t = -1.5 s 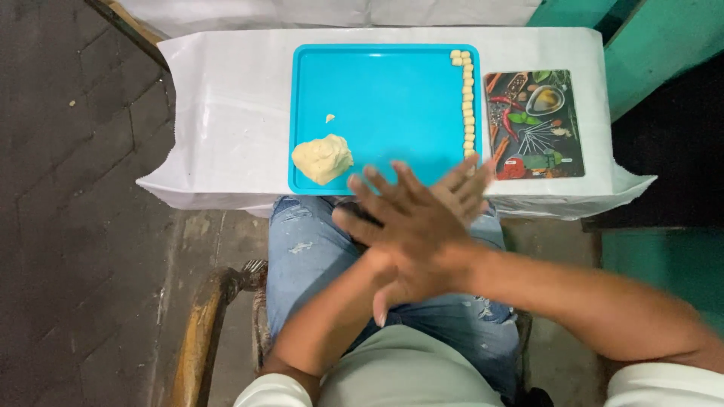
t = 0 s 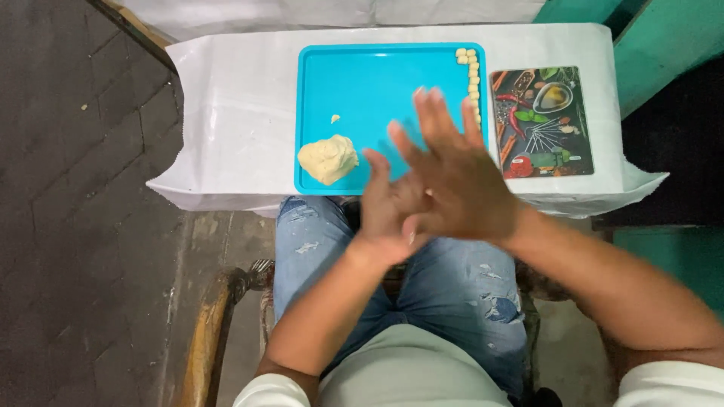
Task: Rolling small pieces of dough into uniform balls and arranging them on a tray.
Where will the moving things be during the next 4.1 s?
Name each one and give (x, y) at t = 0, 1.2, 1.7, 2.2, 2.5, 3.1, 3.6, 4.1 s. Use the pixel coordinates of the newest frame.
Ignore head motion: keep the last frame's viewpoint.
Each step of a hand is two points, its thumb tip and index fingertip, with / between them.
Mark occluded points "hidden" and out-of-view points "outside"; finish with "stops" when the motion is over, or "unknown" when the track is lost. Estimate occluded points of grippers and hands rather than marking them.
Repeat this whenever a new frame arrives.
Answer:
left hand: (365, 150)/(456, 138) (355, 152)/(444, 137) (353, 221)/(401, 137) (370, 152)/(458, 139) (358, 154)/(450, 140) (352, 152)/(441, 130) (352, 147)/(441, 125) (384, 168)/(442, 138)
right hand: (406, 236)/(392, 133) (399, 262)/(377, 155) (388, 286)/(362, 181) (388, 316)/(352, 203) (401, 244)/(385, 139) (401, 253)/(384, 143) (388, 296)/(357, 188) (386, 313)/(357, 200)

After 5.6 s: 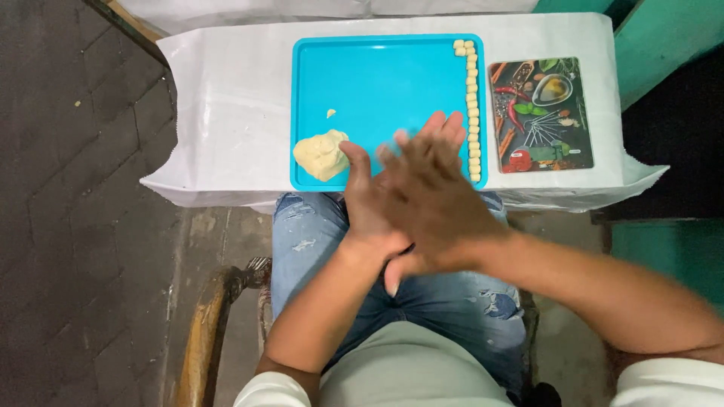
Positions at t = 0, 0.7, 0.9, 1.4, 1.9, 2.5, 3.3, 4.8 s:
left hand: (344, 143)/(439, 117) (343, 148)/(440, 130) (400, 177)/(476, 175) (347, 148)/(444, 122) (346, 141)/(437, 112) (352, 144)/(441, 113) (346, 144)/(434, 118) (396, 175)/(472, 157)
right hand: (389, 294)/(362, 179) (399, 264)/(377, 155) (412, 276)/(395, 142) (404, 248)/(391, 132) (392, 299)/(359, 184) (388, 309)/(353, 200) (400, 248)/(383, 135) (400, 198)/(405, 131)

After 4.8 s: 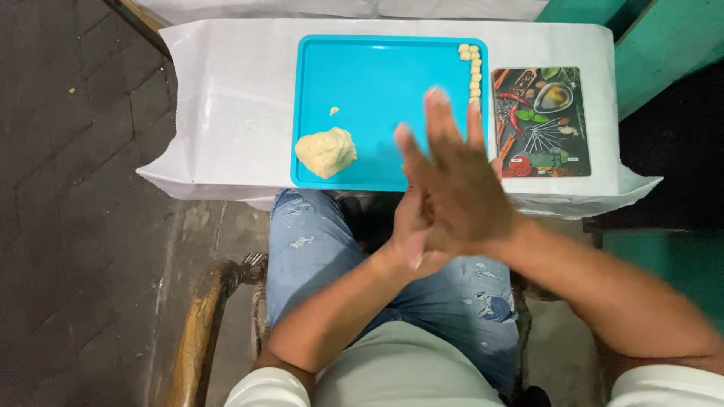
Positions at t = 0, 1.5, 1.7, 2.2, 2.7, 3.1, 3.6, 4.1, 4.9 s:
left hand: (402, 173)/(477, 158) (378, 211)/(387, 158) (368, 151)/(459, 139) (355, 142)/(442, 119) (380, 151)/(461, 128) (383, 176)/(445, 123) (397, 291)/(387, 160) (392, 168)/(468, 133) (393, 276)/(383, 157)
right hand: (405, 196)/(414, 129) (398, 282)/(368, 164) (411, 246)/(403, 130) (397, 286)/(375, 171) (385, 324)/(346, 215) (430, 226)/(422, 110) (402, 295)/(383, 177) (414, 244)/(409, 120) (466, 198)/(478, 140)

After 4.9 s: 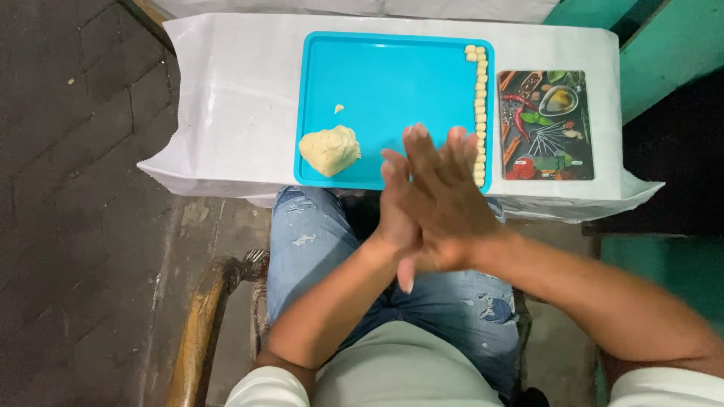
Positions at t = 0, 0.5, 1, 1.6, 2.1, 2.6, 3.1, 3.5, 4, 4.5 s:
small dough ball: hidden hidden hidden (408, 184) (418, 182) (416, 178) (417, 187) (419, 187) (417, 193) (419, 197)
left hand: (398, 278)/(391, 158) (363, 158)/(408, 102) (386, 157)/(437, 130) (369, 136)/(437, 115) (407, 176)/(434, 176) (408, 178)/(428, 179) (409, 185)/(436, 179) (414, 188)/(436, 181) (419, 196)/(430, 189) (423, 198)/(432, 196)
right hand: (471, 202)/(486, 143) (417, 288)/(406, 153) (410, 264)/(409, 150) (409, 190)/(396, 164) (414, 181)/(407, 174) (413, 183)/(406, 166) (414, 189)/(399, 175) (416, 189)/(408, 182) (420, 197)/(399, 184) (414, 206)/(401, 193)

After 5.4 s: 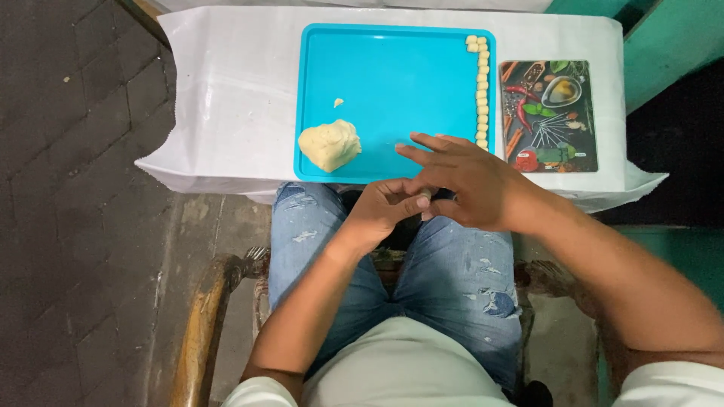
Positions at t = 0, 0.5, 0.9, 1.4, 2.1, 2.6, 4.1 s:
small dough ball: (425, 193) hidden hidden hidden hidden (473, 50) (473, 50)
left hand: (428, 196)/(436, 194) (426, 192)/(434, 193) (423, 185)/(436, 181) (421, 195)/(434, 181) (419, 197)/(427, 181) (352, 146)/(326, 115) (346, 158)/(328, 120)
right hand: (419, 208)/(406, 191) (417, 206)/(408, 192) (418, 199)/(407, 185) (486, 70)/(481, 57) (473, 54)/(477, 46) (345, 136)/(340, 125) (348, 146)/(352, 146)

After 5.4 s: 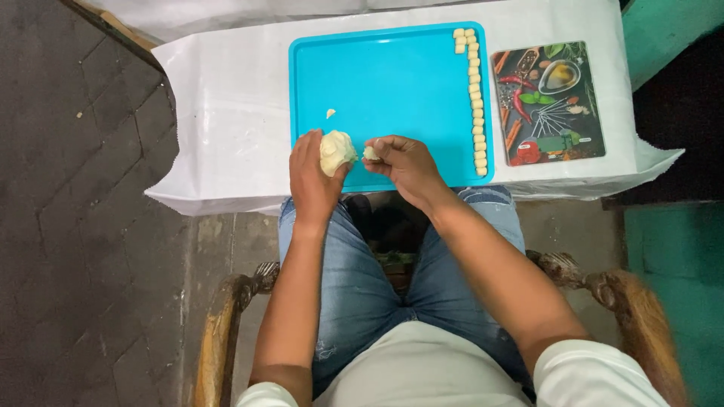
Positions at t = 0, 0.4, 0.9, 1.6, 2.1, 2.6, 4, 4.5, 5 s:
small irregular dough piece: (370, 153) (371, 159) (382, 140) (535, 30) (586, 61) (550, 111) (542, 114) (538, 104) (441, 145)
left hand: (348, 167)/(319, 132) (348, 167)/(320, 132) (348, 167)/(320, 132) (349, 164)/(320, 131) (350, 164)/(320, 131) (350, 163)/(320, 132) (351, 163)/(321, 132) (350, 163)/(320, 132) (402, 170)/(393, 152)
right hand: (374, 144)/(369, 143) (373, 151)/(368, 142) (374, 140)/(372, 132) (540, 30)/(530, 18) (590, 59)/(582, 56) (581, 70)/(581, 66) (543, 110)/(558, 99) (535, 111)/(549, 109) (448, 146)/(442, 140)

